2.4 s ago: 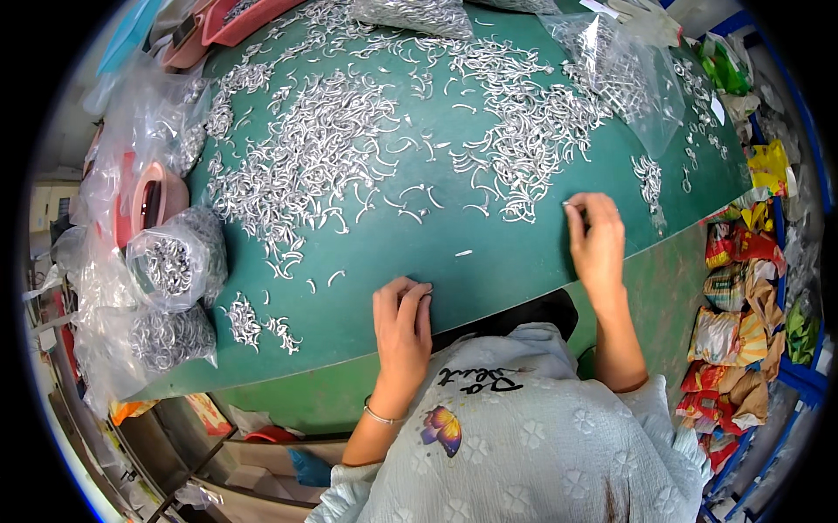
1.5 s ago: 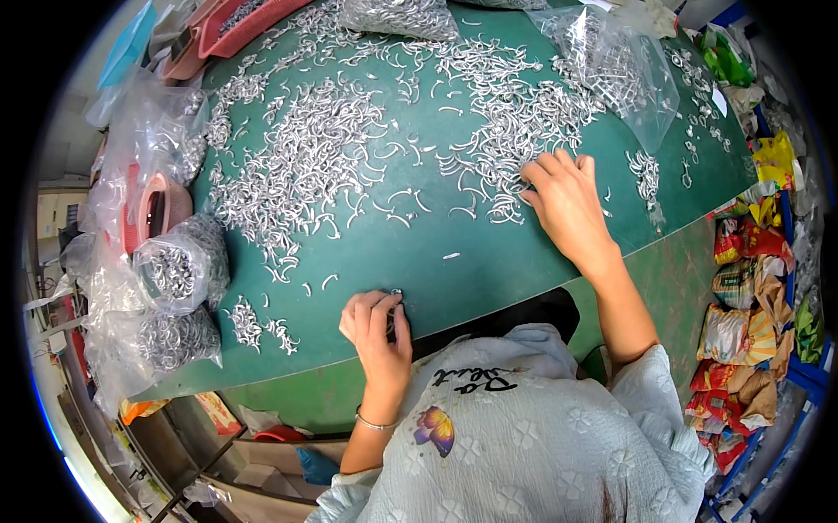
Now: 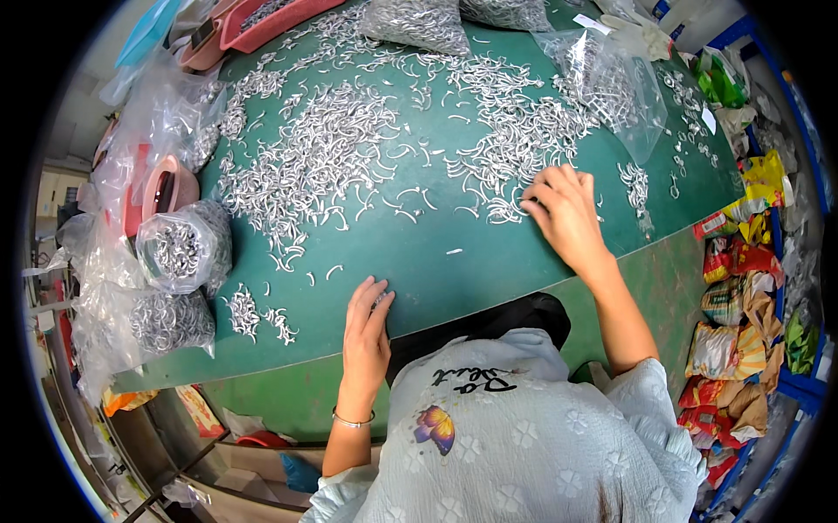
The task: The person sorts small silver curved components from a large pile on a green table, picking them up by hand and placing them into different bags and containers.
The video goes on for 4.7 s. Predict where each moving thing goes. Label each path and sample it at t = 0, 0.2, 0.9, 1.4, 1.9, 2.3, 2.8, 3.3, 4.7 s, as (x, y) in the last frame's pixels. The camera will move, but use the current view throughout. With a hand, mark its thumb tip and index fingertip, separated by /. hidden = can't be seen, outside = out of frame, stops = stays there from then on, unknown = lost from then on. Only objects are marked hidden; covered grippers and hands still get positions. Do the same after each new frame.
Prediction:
small bunch of silver curved components: (378, 301) (378, 301) (378, 301) (378, 301) (378, 301) (378, 301) (378, 301) (378, 301) (404, 283)
left hand: (376, 318)/(389, 294) (375, 316)/(389, 294) (376, 305)/(386, 290) (380, 306)/(390, 290) (386, 305)/(395, 290) (386, 306)/(396, 291) (383, 305)/(394, 290) (393, 303)/(400, 282) (403, 300)/(405, 268)
right hand: (530, 202)/(531, 196) (520, 202)/(523, 197) (521, 193)/(541, 145) (432, 183)/(430, 169) (494, 196)/(501, 137) (433, 199)/(425, 186) (512, 164)/(509, 146) (487, 182)/(489, 174) (419, 274)/(419, 268)

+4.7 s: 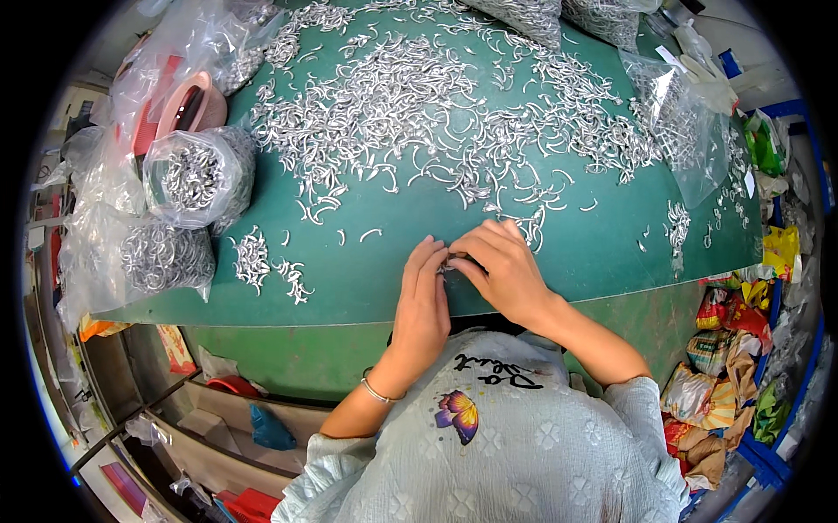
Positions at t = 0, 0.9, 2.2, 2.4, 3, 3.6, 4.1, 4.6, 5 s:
small bunch of silver curved components: (445, 265) (440, 264) (397, 277) (396, 275) (392, 275) (393, 275) (402, 272) stops
left hand: (435, 281)/(447, 250) (440, 288)/(436, 253) (407, 290)/(414, 273) (408, 288)/(415, 272) (405, 285)/(411, 271) (406, 285)/(413, 271) (417, 284)/(424, 270) (418, 287)/(425, 272) (414, 281)/(421, 272)
right hand: (460, 259)/(461, 253) (507, 216)/(508, 205) (530, 181)/(532, 165) (479, 197)/(480, 167) (482, 182)/(478, 166) (503, 206)/(501, 172) (491, 176)/(494, 168) (536, 183)/(541, 177) (647, 213)/(655, 209)

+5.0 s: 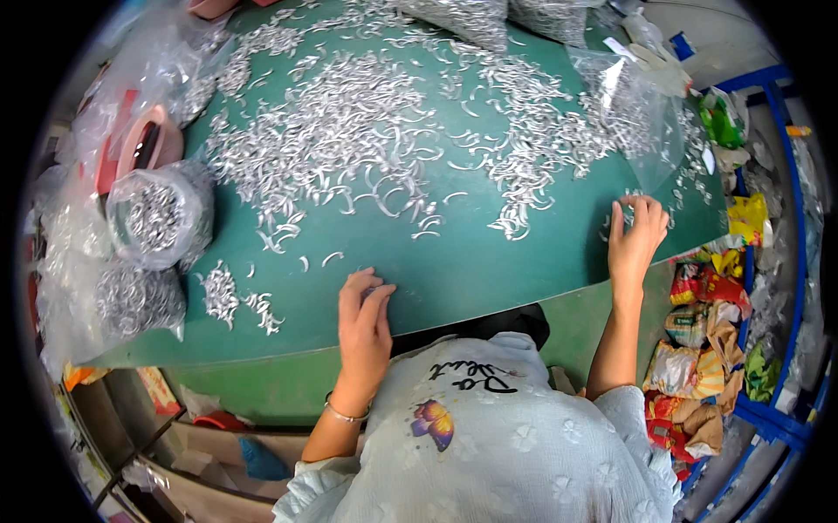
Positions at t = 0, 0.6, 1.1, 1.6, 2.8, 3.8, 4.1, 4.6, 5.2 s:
small bunch of silver curved components: (375, 291) (375, 291) (377, 289) (380, 287) (399, 271) (412, 273) (409, 277) (416, 281) (414, 275)
right hand: (608, 205)/(615, 201) (442, 201)/(448, 195) (519, 195)/(521, 189) (418, 214)/(428, 209) (500, 202)/(514, 160) (448, 216)/(449, 206) (477, 161)/(483, 154) (482, 172)/(488, 170) (452, 285)/(443, 276)

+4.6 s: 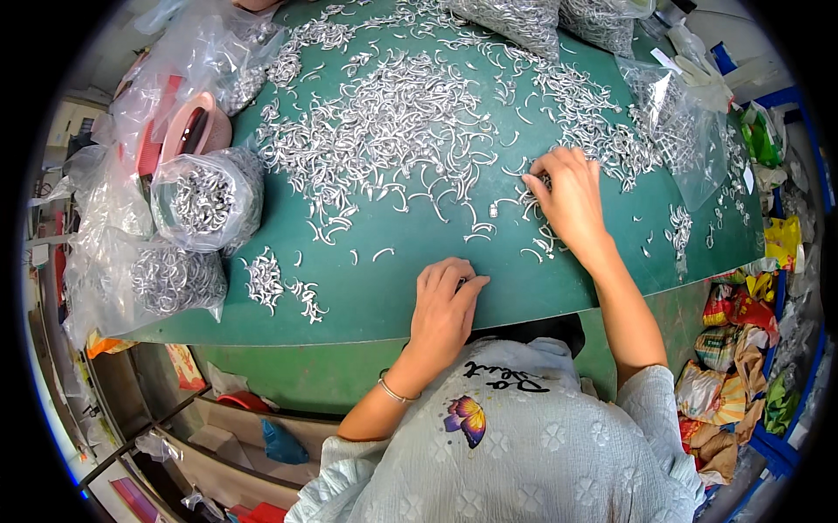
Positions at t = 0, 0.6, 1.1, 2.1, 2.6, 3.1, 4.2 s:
left hand: (471, 295)/(485, 276) (480, 294)/(486, 257) (463, 296)/(483, 281) (454, 296)/(478, 278) (458, 297)/(477, 277) (474, 292)/(477, 260) (470, 290)/(475, 269)
right hand: (531, 178)/(538, 177) (497, 289)/(489, 279) (510, 219)/(518, 184) (553, 180)/(552, 164) (543, 225)/(541, 212) (493, 282)/(490, 269) (542, 263)/(548, 257)

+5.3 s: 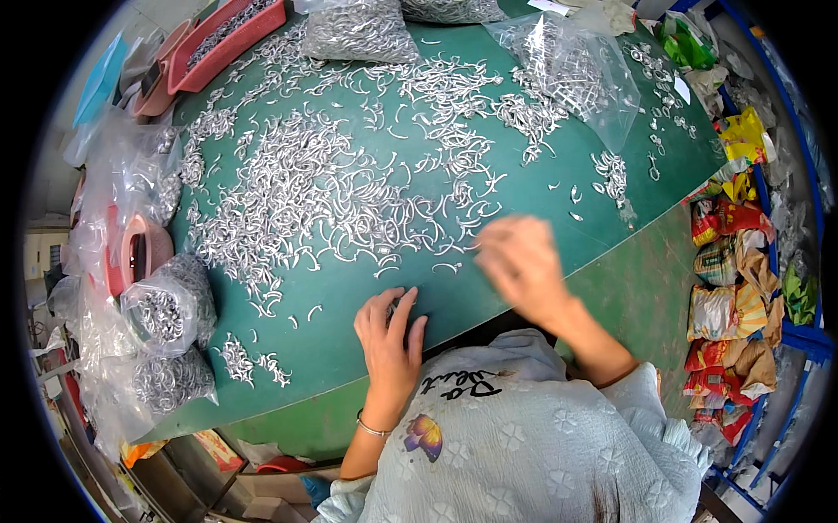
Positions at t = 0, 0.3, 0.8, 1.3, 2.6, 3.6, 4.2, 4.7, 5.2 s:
handful of silver curved components: (529, 118) (529, 118) (504, 133) (493, 123) hidden hidden hidden hidden hidden
left hand: (418, 317)/(413, 293) (412, 316)/(411, 303) (394, 319)/(402, 304) (392, 326)/(407, 302) (396, 322)/(390, 295) (392, 321)/(394, 301) (395, 316)/(385, 292) stops
right hand: (479, 265)/(482, 249) (576, 186)/(582, 182) (491, 156)/(497, 127) (497, 107)/(481, 105) (463, 210)/(455, 178) (459, 224)/(458, 214) (459, 236)/(462, 226) (481, 221)/(491, 218) (483, 222)/(488, 211)

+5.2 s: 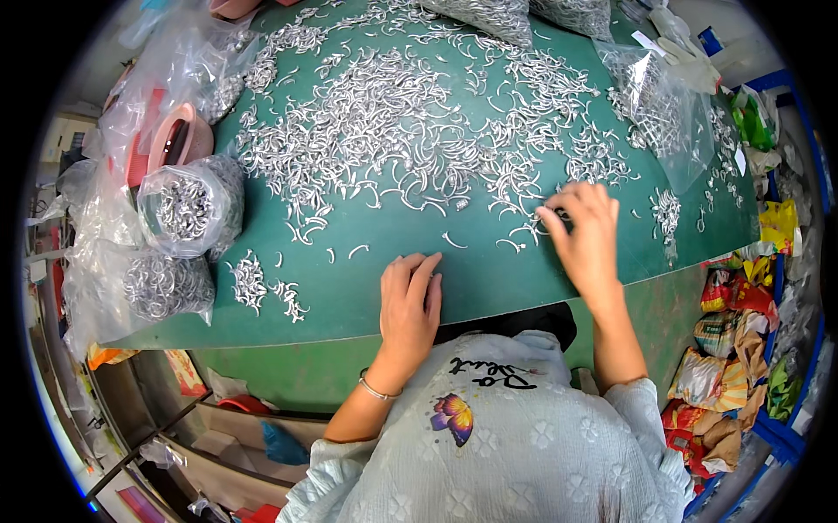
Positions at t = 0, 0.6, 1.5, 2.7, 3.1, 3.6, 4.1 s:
small bunch of silver curved components: hidden hidden hidden hidden (427, 288) (420, 302) (429, 341)
left hand: (436, 279)/(436, 255) (435, 280)/(437, 257) (436, 279)/(440, 259) (441, 288)/(453, 268) (431, 281)/(416, 244) (425, 316)/(465, 322) (430, 304)/(448, 304)
right hand: (547, 215)/(556, 207) (606, 199)/(613, 197) (570, 212)/(579, 208) (509, 195)/(514, 187) (468, 264)/(472, 255) (419, 327)/(392, 277) (435, 357)/(407, 351)

